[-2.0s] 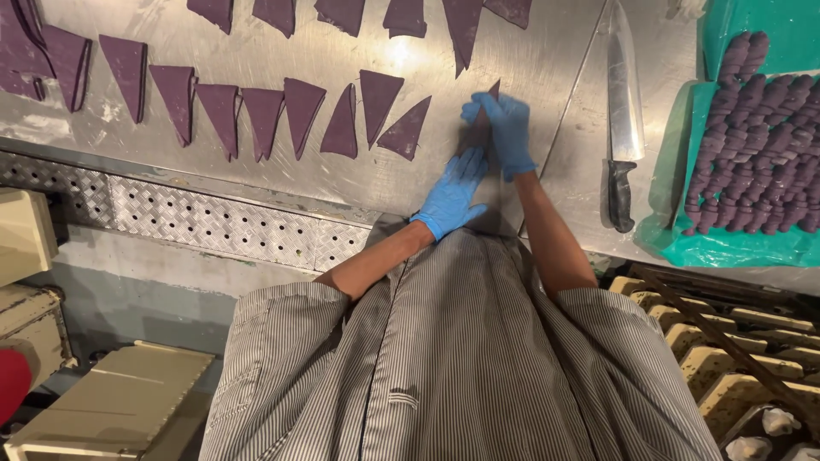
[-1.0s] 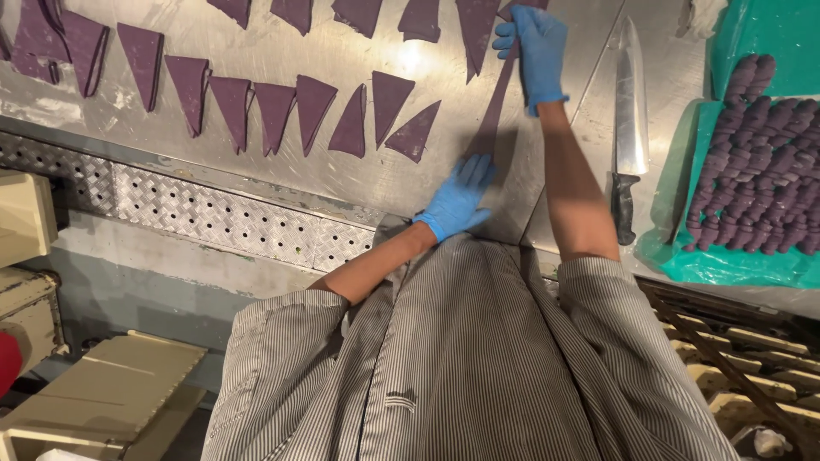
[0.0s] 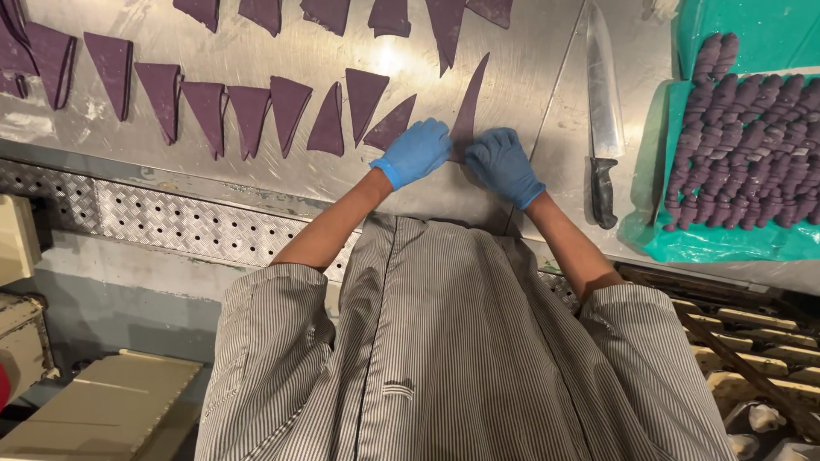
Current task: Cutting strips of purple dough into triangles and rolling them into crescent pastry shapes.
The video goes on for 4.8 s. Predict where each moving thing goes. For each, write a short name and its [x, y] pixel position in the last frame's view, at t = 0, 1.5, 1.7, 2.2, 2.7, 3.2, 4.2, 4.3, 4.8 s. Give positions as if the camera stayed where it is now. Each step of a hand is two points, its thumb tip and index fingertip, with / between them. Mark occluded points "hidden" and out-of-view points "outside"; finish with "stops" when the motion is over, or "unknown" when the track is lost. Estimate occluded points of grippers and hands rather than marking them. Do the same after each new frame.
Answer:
purple dough piece: [468, 115] [467, 112] [468, 115] [468, 113] [470, 107] [472, 97] [490, 109] [489, 114] [498, 135]
left hand: [445, 152]/[441, 147] [453, 154]/[457, 140] [446, 146]/[460, 138] [456, 144]/[463, 129] [459, 137]/[465, 118] [459, 133]/[466, 110] [472, 120]/[486, 105] [475, 124]/[488, 105] [486, 146]/[502, 118]
right hand: [470, 162]/[473, 152] [466, 154]/[467, 143] [466, 151]/[466, 139] [466, 146]/[468, 136] [465, 138]/[468, 124] [468, 131]/[468, 114] [490, 126]/[497, 72] [497, 130]/[506, 75] [508, 147]/[529, 85]

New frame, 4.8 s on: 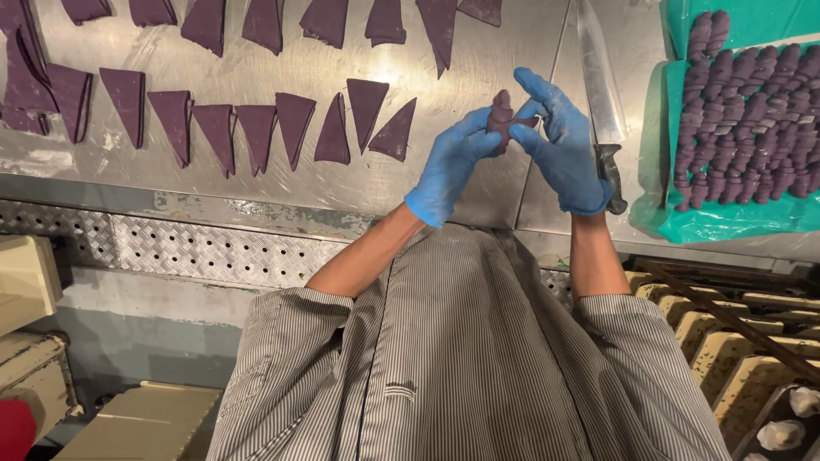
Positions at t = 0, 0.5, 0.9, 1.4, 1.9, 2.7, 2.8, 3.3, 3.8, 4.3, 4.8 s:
purple dough piece: [501, 122] [523, 116] [558, 87] [605, 9] outside outside outside outside outside stops
purple dough piece: [482, 9] [482, 9] [482, 9] [482, 9] [482, 9] outside outside outside [465, 102] [450, 97] [447, 86]
left hand: [489, 136]/[502, 109] [510, 134]/[517, 103] [529, 114]/[529, 78] [557, 51]/[567, 34] outside outside outside [424, 2]/outside [464, 148]/[462, 121] [459, 173]/[437, 122] [461, 187]/[457, 142]
right hand: [510, 134]/[525, 73] [532, 135]/[549, 75] [558, 104]/[571, 48] [589, 49]/[586, 8] outside outside outside outside [465, 130]/[457, 131] [460, 107]/[451, 108] [453, 100]/[449, 108]

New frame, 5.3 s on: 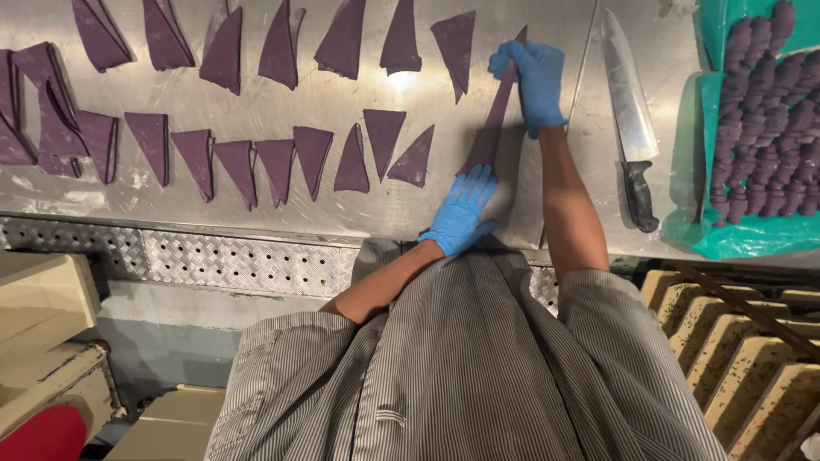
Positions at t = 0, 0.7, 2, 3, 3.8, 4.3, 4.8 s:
purple dough piece: [492, 125] [496, 123] [471, 136] [472, 145] [482, 140] [481, 138] [484, 132]
left hand: [496, 225]/[494, 178] [499, 223]/[499, 175] [455, 167]/[459, 154] [452, 180]/[453, 170] [467, 162]/[469, 140] [461, 164]/[471, 157] [472, 157]/[475, 141]
right hand: [513, 42]/[504, 50] outside/[536, 7] [473, 172]/[479, 160] [471, 187]/[477, 171] [475, 176]/[486, 162] [478, 169]/[482, 160] [478, 162]/[481, 151]

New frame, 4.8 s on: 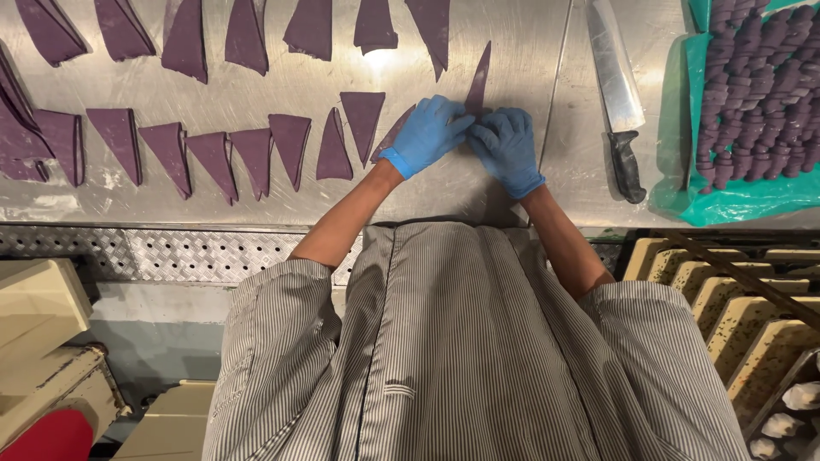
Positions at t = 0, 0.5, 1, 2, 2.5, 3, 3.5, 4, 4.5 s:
purple dough piece: [475, 105] [476, 98] [476, 93] [483, 126] [487, 163] [493, 169] [494, 167] [501, 169] [511, 156]
left hand: [465, 134]/[467, 117] [464, 127]/[467, 115] [465, 121]/[469, 106] [475, 134]/[489, 118] [484, 164]/[496, 140] [484, 165]/[493, 136] [489, 165]/[495, 135] [489, 163]/[496, 132] [493, 152]/[502, 125]
right hand: [471, 139]/[473, 127] [471, 132]/[473, 115] [473, 124]/[477, 107] [488, 132]/[487, 91] [505, 160]/[502, 105] [512, 162]/[513, 107] [512, 159]/[515, 105] [518, 156]/[524, 102] [521, 151]/[530, 99]

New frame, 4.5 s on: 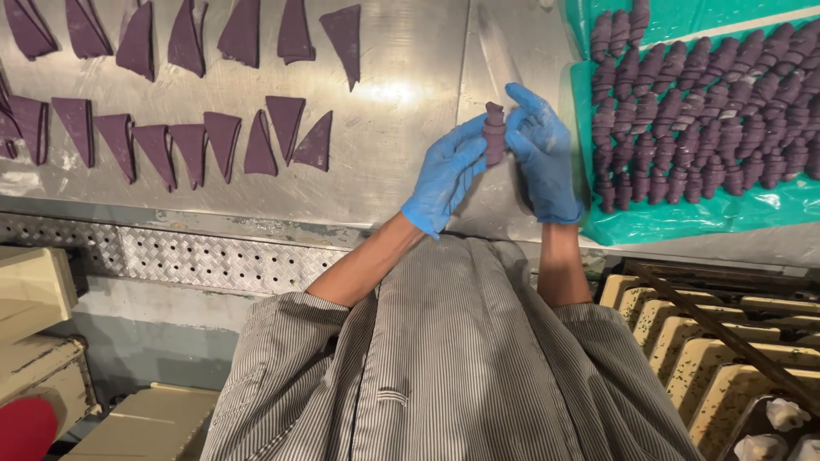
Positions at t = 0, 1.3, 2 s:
purple dough piece: [495, 133] outside outside
left hand: [478, 142]/[486, 118] [293, 126]/[273, 108] [308, 132]/[300, 128]
right hand: [504, 137]/[513, 90] outside [356, 141]/[355, 119]

